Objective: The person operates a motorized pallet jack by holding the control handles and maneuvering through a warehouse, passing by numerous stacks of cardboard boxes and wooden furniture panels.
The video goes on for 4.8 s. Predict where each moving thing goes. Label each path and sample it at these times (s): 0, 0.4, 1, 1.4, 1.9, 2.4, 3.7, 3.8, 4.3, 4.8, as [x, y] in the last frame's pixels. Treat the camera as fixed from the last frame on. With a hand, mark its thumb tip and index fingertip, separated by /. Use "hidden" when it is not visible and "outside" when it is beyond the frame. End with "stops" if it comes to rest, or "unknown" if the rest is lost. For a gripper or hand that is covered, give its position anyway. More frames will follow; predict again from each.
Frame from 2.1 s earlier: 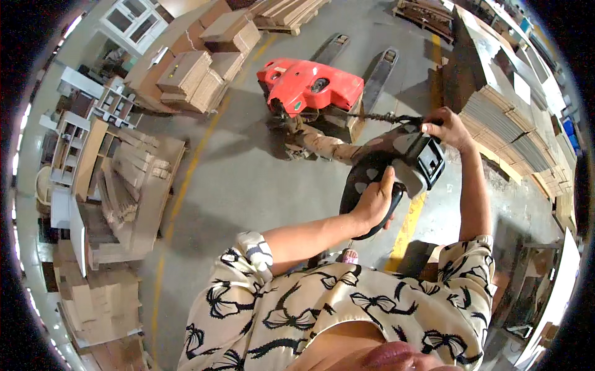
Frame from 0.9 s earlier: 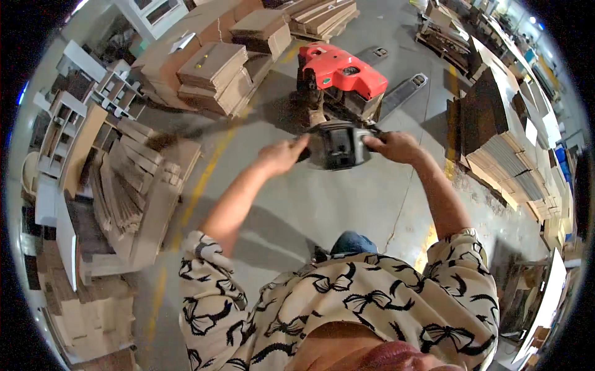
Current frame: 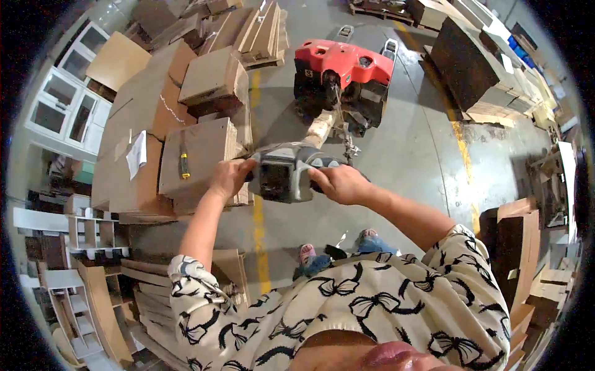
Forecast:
red motorized pallet jack: [342, 76] [336, 73] [349, 68] [355, 70] [354, 66] [382, 70] [393, 76] [390, 74] [380, 68] [377, 63]
left hand: [251, 160]/[245, 171] [268, 158]/[255, 171] [369, 185]/[351, 194] [391, 185]/[376, 200] [270, 132]/[259, 134] [271, 90]/[255, 96] [295, 105]/[287, 110] [299, 115]/[298, 115] [319, 139]/[330, 133] [328, 153]/[311, 161]
right hand: [312, 176]/[317, 180] [326, 175]/[332, 186] [425, 178]/[431, 184] [442, 173]/[446, 182] [323, 155]/[349, 162] [315, 120]/[319, 155] [349, 136]/[359, 176] [364, 143]/[374, 178] [392, 164]/[399, 185] [390, 182]/[395, 198]

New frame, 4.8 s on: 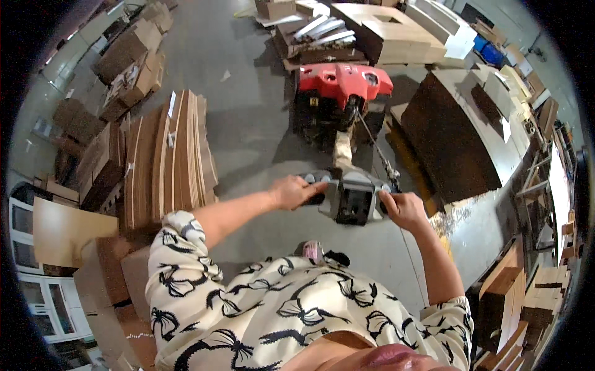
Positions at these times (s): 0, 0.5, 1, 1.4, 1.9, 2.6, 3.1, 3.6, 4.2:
red motorized pallet jack: [342, 96] [370, 92] [369, 73] [372, 72] [364, 77] [361, 67] [373, 70] [388, 66] [363, 52]
left hand: [321, 187]/[307, 198] [328, 186]/[341, 176] [362, 133]/[339, 145] [377, 147]/[354, 160] [332, 149]/[347, 138] [361, 121]/[340, 117] [367, 135]/[348, 131] [361, 137]/[346, 137] [369, 154]/[350, 146]
right hand: [381, 194]/[389, 205] [403, 188]/[408, 200] [412, 136]/[415, 149] [427, 149]/[430, 162] [401, 144]/[406, 160] [400, 111]/[395, 102] [406, 120]/[399, 121] [419, 121]/[413, 121] [415, 146]/[397, 138]

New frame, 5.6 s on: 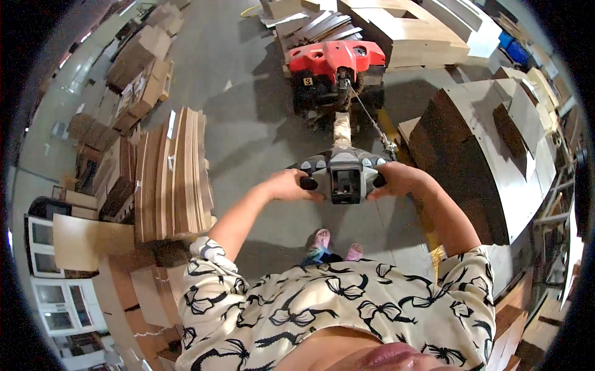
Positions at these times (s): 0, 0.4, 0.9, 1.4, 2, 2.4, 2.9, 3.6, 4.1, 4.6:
red motorized pallet jack: [338, 73] [310, 85] [309, 84] [325, 72] [315, 91] [289, 105] [299, 96] [298, 92] [282, 104] [287, 103]
wooden pallet loaded with panel strips: [318, 32] [288, 43] [286, 43] [308, 30] [296, 47] [271, 61] [289, 50] [287, 48] [278, 58] [273, 58]
left hand: [315, 201]/[304, 189] [322, 210]/[311, 197] [326, 225]/[312, 211] [319, 231]/[300, 218] [291, 232]/[280, 212] [277, 230]/[268, 211] [272, 231]/[263, 215] [277, 225]/[270, 208] [260, 251]/[253, 234] [281, 266]/[271, 260]
right hand: [370, 200]/[368, 178] [372, 207]/[373, 192] [376, 218]/[377, 202] [372, 226]/[370, 209] [340, 237]/[344, 218] [322, 238]/[326, 221] [318, 233]/[332, 215] [327, 231]/[343, 211] [302, 252]/[320, 232] [331, 270]/[345, 256]

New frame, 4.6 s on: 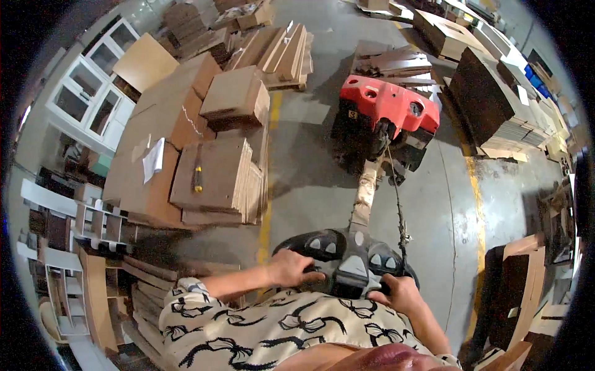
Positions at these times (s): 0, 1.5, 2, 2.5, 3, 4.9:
red motorized pallet jack: [386, 116] [390, 127] [398, 127] [405, 129] [407, 129] [396, 109]
wooden pallet loaded with panel strips: [392, 67] [388, 80] [397, 76] [401, 76] [404, 75] [378, 61]
left hand: [320, 278]/[306, 267] [267, 165]/[257, 172] [246, 138]/[242, 147] [245, 131]/[240, 140] [252, 139]/[251, 142] [302, 149]/[296, 157]
right hand: [369, 295]/[385, 285] [309, 220]/[310, 230] [275, 196]/[274, 206] [268, 200]/[267, 186] [280, 207]/[280, 194] [354, 187]/[362, 203]

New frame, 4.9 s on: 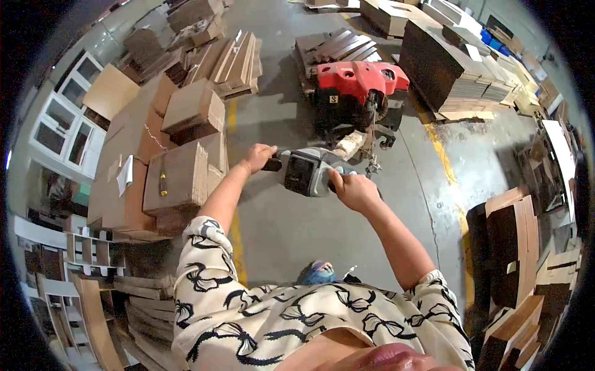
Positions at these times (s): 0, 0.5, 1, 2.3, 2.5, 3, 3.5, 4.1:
red motorized pallet jack: [361, 93] [358, 97] [356, 99] [340, 91] [334, 89] [331, 91] [321, 85] [313, 83]
wooden pallet loaded with panel strips: [336, 50] [329, 54] [325, 55] [315, 53] [308, 53] [302, 55] [288, 53] [282, 51]
left hand: [276, 148]/[272, 157] [274, 154]/[270, 160] [284, 178]/[286, 175] [300, 177]/[306, 176] [290, 173]/[306, 158] [309, 168]/[302, 176] [310, 160]/[292, 173] [270, 155]/[263, 161]
right hand: [332, 173]/[343, 189] [328, 183]/[337, 199] [346, 197]/[353, 211] [362, 173]/[378, 192] [355, 164]/[373, 183] [363, 169]/[379, 185] [361, 159]/[376, 174] [323, 156]/[342, 168]

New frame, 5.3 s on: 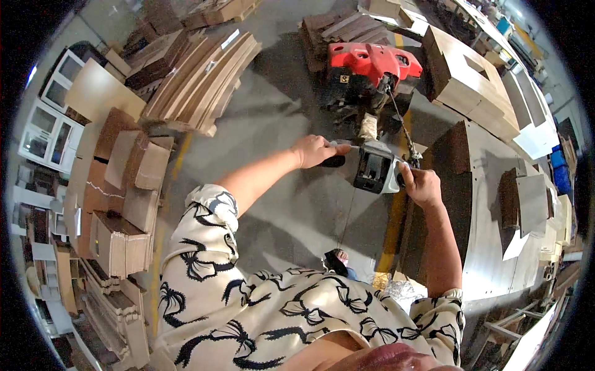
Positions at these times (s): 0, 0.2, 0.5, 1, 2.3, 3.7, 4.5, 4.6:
red motorized pallet jack: [372, 74] [370, 72] [372, 70] [356, 60] [354, 59] [341, 76] [372, 94] [361, 87]
wooden pallet loaded with panel strips: [342, 32] [342, 30] [347, 29] [330, 21] [321, 15] [299, 34] [330, 41] [317, 36]
left hand: [343, 149]/[326, 154] [346, 153]/[332, 157] [342, 144]/[329, 155] [336, 131]/[325, 141] [342, 186]/[327, 165] [294, 178]/[284, 169] [309, 190]/[305, 173] [303, 190]/[299, 172]
right hand: [402, 165]/[407, 178] [405, 163]/[411, 176] [402, 157]/[409, 170] [394, 139]/[402, 152] [392, 190]/[402, 170] [341, 198]/[365, 183] [351, 215]/[374, 201] [346, 215]/[370, 201]

